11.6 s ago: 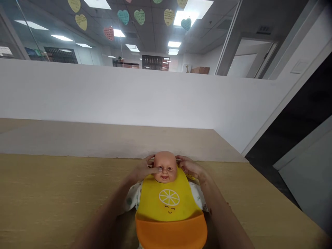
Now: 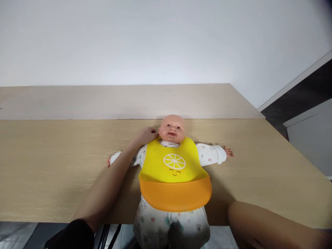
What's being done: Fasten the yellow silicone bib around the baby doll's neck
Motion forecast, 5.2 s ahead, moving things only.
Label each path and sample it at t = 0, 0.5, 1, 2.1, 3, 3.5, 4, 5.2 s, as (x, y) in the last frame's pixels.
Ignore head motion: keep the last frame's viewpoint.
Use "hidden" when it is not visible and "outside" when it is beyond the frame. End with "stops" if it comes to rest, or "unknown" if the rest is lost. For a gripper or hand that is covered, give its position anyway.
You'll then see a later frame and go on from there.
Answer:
baby doll in white onesie: (173, 178) (173, 178) (174, 168) hidden outside outside outside outside
yellow silicone bib with orange pocket: (174, 173) (176, 171) (177, 169) outside outside outside outside outside

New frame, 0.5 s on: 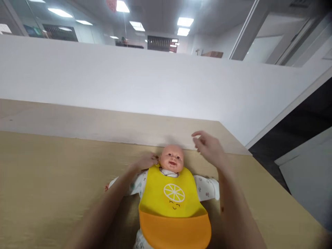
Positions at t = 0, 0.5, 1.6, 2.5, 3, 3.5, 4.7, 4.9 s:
baby doll in white onesie: (173, 199) (172, 200) hidden outside outside outside outside outside
yellow silicone bib with orange pocket: (172, 205) (174, 202) hidden outside outside outside outside outside

